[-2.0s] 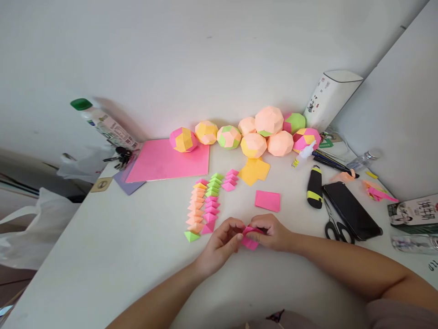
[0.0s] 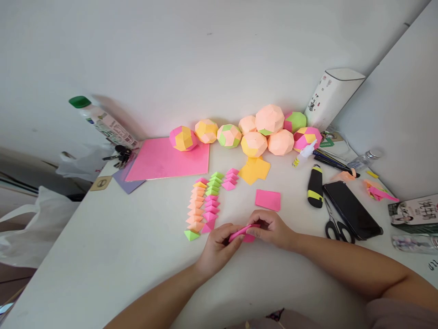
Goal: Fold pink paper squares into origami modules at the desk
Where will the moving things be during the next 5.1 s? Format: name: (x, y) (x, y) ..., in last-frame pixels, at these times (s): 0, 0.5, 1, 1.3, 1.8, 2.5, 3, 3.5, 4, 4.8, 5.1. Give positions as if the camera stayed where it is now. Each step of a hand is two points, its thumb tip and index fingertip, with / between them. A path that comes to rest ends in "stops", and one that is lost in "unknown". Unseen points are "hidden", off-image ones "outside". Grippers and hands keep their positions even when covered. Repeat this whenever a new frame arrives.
left hand: (243, 235)/(249, 233) (244, 235)/(251, 234) (244, 237)/(248, 237) (246, 235)/(245, 227) (242, 233)/(242, 228) (243, 232)/(240, 238) (234, 225)/(229, 234) (242, 236)/(241, 241) (241, 233)/(235, 238) (245, 236)/(242, 241) (241, 230)/(236, 236)
right hand: (246, 232)/(249, 230) (248, 230)/(249, 232) (247, 232)/(246, 232) (247, 230)/(240, 228) (246, 230)/(241, 231) (247, 232)/(244, 234) (248, 228)/(245, 233) (247, 235)/(245, 240) (251, 229)/(250, 227) (249, 235)/(249, 239) (253, 232)/(258, 232)

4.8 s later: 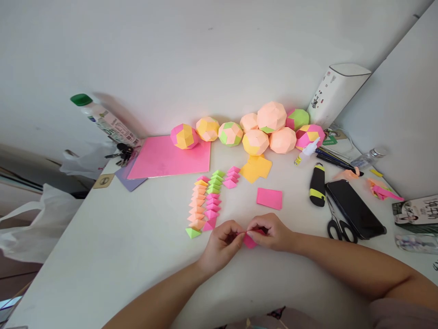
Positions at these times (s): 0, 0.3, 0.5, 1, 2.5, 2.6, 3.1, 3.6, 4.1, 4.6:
pink paper square with origami creases: (250, 239) (248, 237) (246, 235) (240, 230) (242, 232) (242, 234) (243, 236) (242, 227) (241, 229) (242, 232)
left hand: (247, 234)/(243, 239) (242, 229)/(237, 235) (239, 224)/(235, 228) (235, 223)/(233, 221) (242, 231)/(244, 222) (242, 231)/(244, 223) (245, 234)/(250, 228) (238, 228)/(232, 225) (241, 234)/(244, 218) (242, 233)/(249, 228)
right hand: (250, 234)/(250, 238) (254, 230)/(259, 230) (250, 230)/(255, 230) (249, 233)/(248, 231) (249, 229)/(253, 231) (249, 228)/(254, 231) (250, 232)/(251, 231) (249, 228)/(257, 235) (249, 234)/(251, 238) (249, 232)/(250, 226)

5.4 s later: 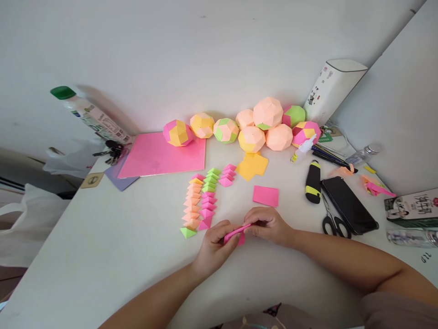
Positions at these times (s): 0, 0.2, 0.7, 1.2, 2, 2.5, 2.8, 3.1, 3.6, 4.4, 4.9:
left hand: (238, 233)/(246, 231) (238, 233)/(245, 231) (238, 233)/(245, 233) (241, 235)/(247, 233) (239, 231)/(241, 237) (235, 228)/(241, 234) (236, 229)/(236, 230) (234, 229)/(234, 235) (240, 234)/(241, 239) (229, 220)/(227, 227) (234, 223)/(232, 227)
right hand: (245, 233)/(244, 230) (245, 232)/(244, 230) (247, 229)/(247, 229) (246, 234)/(243, 228) (245, 231)/(243, 233) (244, 230)/(243, 232) (243, 230)/(243, 232) (244, 231)/(243, 235) (247, 234)/(247, 237) (249, 216)/(251, 226) (247, 219)/(247, 223)

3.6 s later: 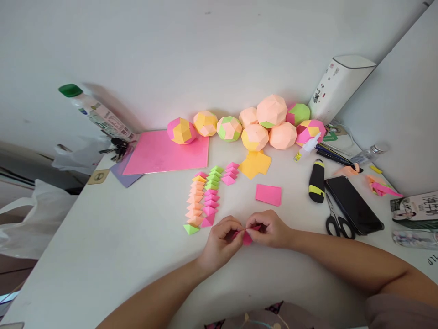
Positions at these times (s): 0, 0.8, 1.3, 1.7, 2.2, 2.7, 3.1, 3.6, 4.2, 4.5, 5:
pink paper square with origami creases: (247, 236) (241, 226) (243, 227) (242, 224) (241, 223) (243, 227) (243, 228) (245, 229) (240, 225) (245, 228) (244, 225)
left hand: (242, 232)/(244, 236) (231, 217)/(230, 225) (237, 221)/(235, 225) (229, 218)/(233, 223) (232, 219)/(229, 219) (242, 231)/(243, 215) (238, 227)/(240, 215) (240, 230)/(246, 221) (240, 228)/(237, 212) (244, 232)/(237, 225) (239, 231)/(231, 225)
right hand: (249, 232)/(249, 235) (252, 214)/(253, 224) (250, 217)/(250, 221) (248, 220)/(250, 224) (248, 223)/(251, 223) (248, 221)/(248, 220) (248, 222)/(243, 221) (248, 224)/(240, 214) (247, 224)/(250, 228) (246, 232)/(252, 226) (247, 231)/(254, 232)

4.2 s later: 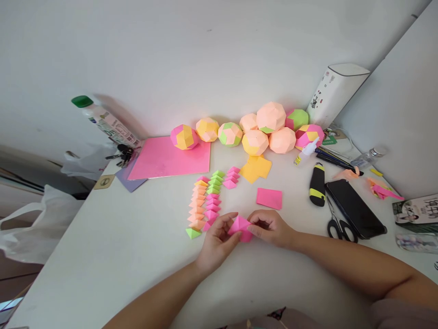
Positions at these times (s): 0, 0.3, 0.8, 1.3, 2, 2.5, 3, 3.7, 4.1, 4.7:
left hand: (241, 232)/(238, 215) (246, 236)/(238, 229) (240, 235)/(232, 229) (240, 237)/(248, 223) (242, 233)/(243, 222) (243, 234)/(245, 225) (241, 234)/(244, 220) (243, 234)/(251, 230) (242, 234)/(250, 234) (243, 235)/(250, 237)

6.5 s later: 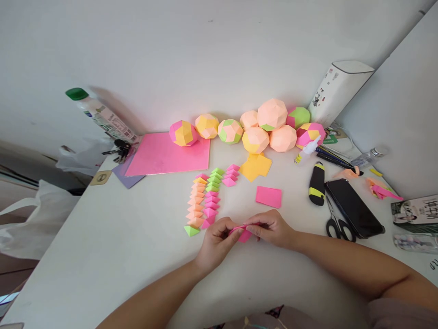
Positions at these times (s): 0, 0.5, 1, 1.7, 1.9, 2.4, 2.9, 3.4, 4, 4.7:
left hand: (241, 228)/(239, 236) (240, 228)/(241, 236) (238, 228)/(237, 230) (237, 230)/(236, 236) (238, 231)/(237, 237) (238, 228)/(233, 234) (235, 224)/(236, 236) (246, 235)/(243, 238) (242, 234)/(241, 234) (241, 234)/(247, 220)
right hand: (249, 229)/(242, 228) (248, 228)/(243, 230) (248, 229)/(244, 231) (251, 228)/(252, 232) (251, 230)/(251, 232) (256, 218)/(259, 221) (248, 224)/(248, 227) (248, 230)/(246, 227) (245, 234)/(250, 234) (246, 234)/(250, 234)

